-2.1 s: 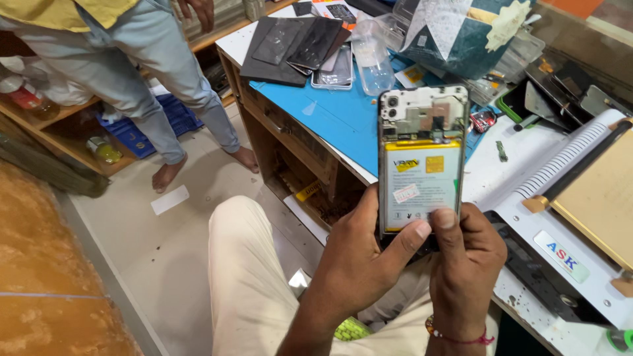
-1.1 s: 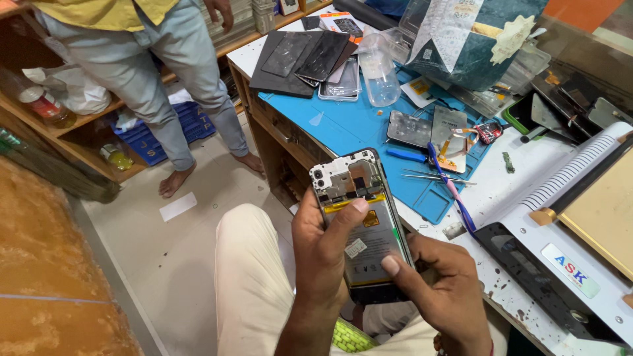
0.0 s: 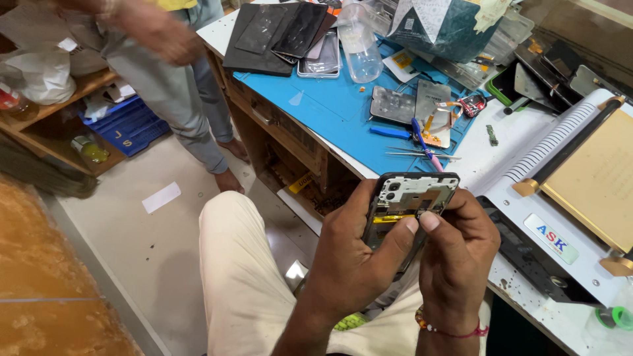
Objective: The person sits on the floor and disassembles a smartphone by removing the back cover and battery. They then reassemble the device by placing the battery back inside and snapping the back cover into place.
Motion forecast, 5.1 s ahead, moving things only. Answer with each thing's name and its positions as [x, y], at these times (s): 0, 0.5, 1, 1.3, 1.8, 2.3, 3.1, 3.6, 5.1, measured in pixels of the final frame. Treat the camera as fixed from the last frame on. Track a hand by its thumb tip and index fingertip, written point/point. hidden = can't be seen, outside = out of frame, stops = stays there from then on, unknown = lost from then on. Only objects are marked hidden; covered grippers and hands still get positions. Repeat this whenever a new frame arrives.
opened smartphone body: [404, 222] [395, 229] [392, 226] [400, 219] [397, 220] [403, 217] [401, 220] [384, 219] [404, 215]
phone battery with yellow edges: [396, 240] [389, 248] [384, 247] [381, 234] [383, 237] [390, 234] [391, 239] [377, 237] [398, 236]
left hand: [413, 221]/[405, 189] [406, 222]/[395, 194] [411, 221]/[395, 199] [403, 222]/[395, 195] [403, 215]/[395, 184] [408, 213]/[399, 187] [407, 217]/[398, 187] [404, 213]/[377, 176] [409, 213]/[400, 170]
right hand: [432, 216]/[429, 203] [423, 224]/[423, 217] [415, 227]/[420, 225] [423, 222]/[425, 216] [415, 216]/[419, 213] [422, 210]/[426, 207] [421, 215]/[425, 208] [411, 221]/[410, 211] [417, 215]/[421, 203]

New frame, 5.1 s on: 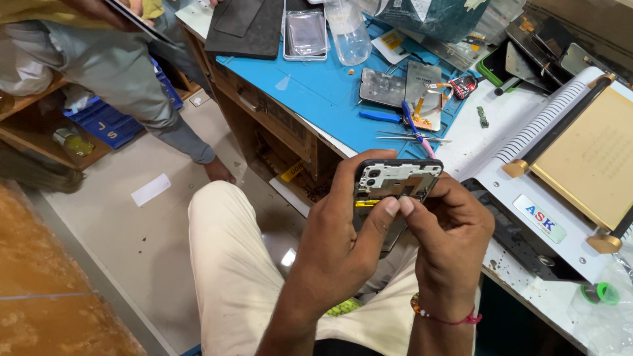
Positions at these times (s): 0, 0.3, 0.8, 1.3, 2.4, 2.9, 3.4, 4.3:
opened smartphone body: [392, 202] [389, 204] [384, 206] [387, 210] [376, 210] [370, 213] [378, 207] [373, 214]
phone battery with yellow edges: [386, 223] [384, 226] [380, 228] [381, 233] [371, 232] [366, 235] [368, 228] [367, 235]
left hand: [395, 199]/[386, 154] [395, 198]/[385, 153] [394, 199]/[383, 150] [381, 205]/[385, 151] [390, 204]/[375, 167] [393, 203]/[370, 182] [388, 201]/[375, 174] [394, 208]/[373, 182]
right hand: [405, 201]/[410, 188] [412, 198]/[412, 185] [417, 201]/[412, 191] [421, 205]/[414, 195] [408, 207]/[406, 205] [398, 210]/[399, 202] [403, 205]/[404, 193] [398, 216]/[401, 205]

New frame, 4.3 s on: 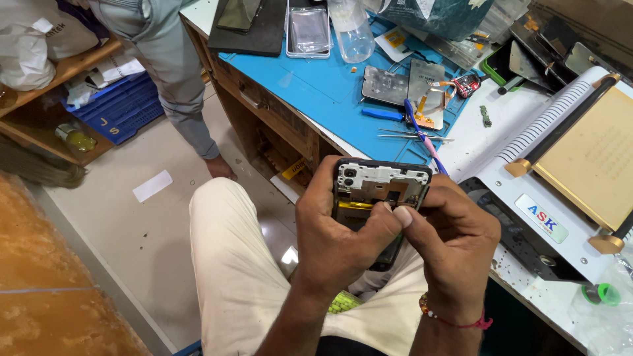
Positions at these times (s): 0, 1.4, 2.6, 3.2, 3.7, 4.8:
opened smartphone body: [377, 210] [383, 203] [384, 204] [405, 198] [391, 202] [390, 205]
phone battery with yellow edges: [371, 231] [371, 221] [379, 224] [398, 220] [384, 221] [381, 224]
left hand: [398, 203]/[378, 178] [400, 196]/[379, 171] [388, 197]/[381, 170] [396, 197]/[390, 164] [390, 196]/[385, 165] [403, 198]/[385, 165]
right hand: [402, 213]/[405, 202] [403, 201]/[407, 196] [415, 199]/[410, 190] [415, 198]/[419, 189] [411, 198]/[411, 191] [408, 201]/[411, 194]

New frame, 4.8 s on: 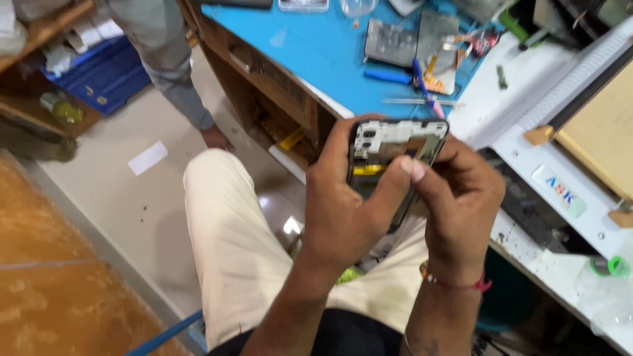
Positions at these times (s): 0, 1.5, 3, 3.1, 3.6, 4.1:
opened smartphone body: [392, 171] [387, 173] [357, 176] [359, 174] [385, 164] [394, 165]
phone battery with yellow edges: [382, 193] [380, 195] [364, 199] [365, 197] [387, 185] [398, 185]
left hand: [406, 163]/[386, 127] [403, 169]/[387, 125] [377, 156]/[344, 115] [381, 152]/[349, 116] [349, 144]/[381, 126] [354, 152]/[388, 117]
right hand: [411, 167]/[414, 159] [420, 168]/[418, 160] [383, 184]/[397, 132] [385, 181]/[398, 130] [404, 159]/[423, 105] [414, 151]/[429, 95]

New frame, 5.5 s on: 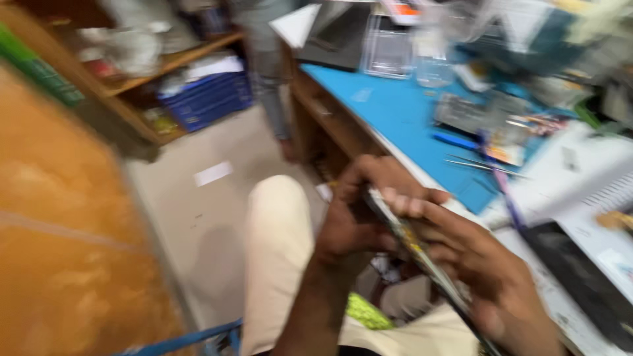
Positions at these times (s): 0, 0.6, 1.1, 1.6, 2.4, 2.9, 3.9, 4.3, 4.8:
opened smartphone body: [425, 265] [394, 268] [394, 246] [405, 250] [404, 246] [403, 251] [401, 242] [401, 241] [403, 247]
phone battery with yellow edges: [430, 272] [403, 275] hidden hidden hidden hidden hidden hidden hidden
left hand: [396, 244]/[386, 196] [358, 260]/[353, 212] [418, 227]/[400, 193] [420, 226]/[403, 188] [421, 222]/[403, 186] [419, 222]/[403, 188] [422, 215]/[405, 183] stops
right hand: [479, 277]/[422, 215] [422, 337]/[406, 232] [437, 247]/[430, 232] [436, 251]/[433, 238] stops

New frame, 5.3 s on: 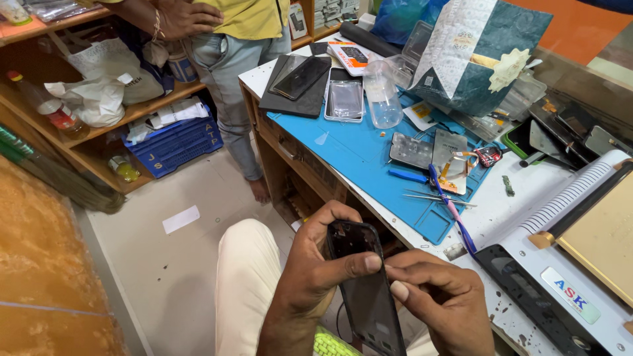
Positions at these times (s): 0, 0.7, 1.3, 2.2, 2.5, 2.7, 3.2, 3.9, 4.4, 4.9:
opened smartphone body: [366, 291] [366, 270] [378, 253] [383, 241] [354, 213] [353, 230] [399, 233] [371, 240] [390, 229] [371, 245]
phone battery with yellow edges: hidden hidden hidden hidden [357, 225] [355, 244] [390, 252] [370, 255] [389, 239] [401, 262]
left hand: [372, 257]/[359, 229] [371, 240]/[353, 215] [355, 222]/[356, 187] [373, 231]/[356, 182] [348, 208]/[381, 190] [308, 195]/[390, 194] [374, 230]/[416, 230] [342, 212]/[397, 210] [377, 241]/[400, 218] [351, 205]/[392, 208]
right hand: [397, 285]/[390, 274] [396, 279]/[391, 253] [390, 259]/[407, 204] [397, 250]/[421, 208] [368, 277]/[371, 242] [385, 260]/[379, 240] [404, 247]/[415, 230] [412, 256]/[427, 248] [406, 238]/[408, 241] [430, 227]/[422, 230]

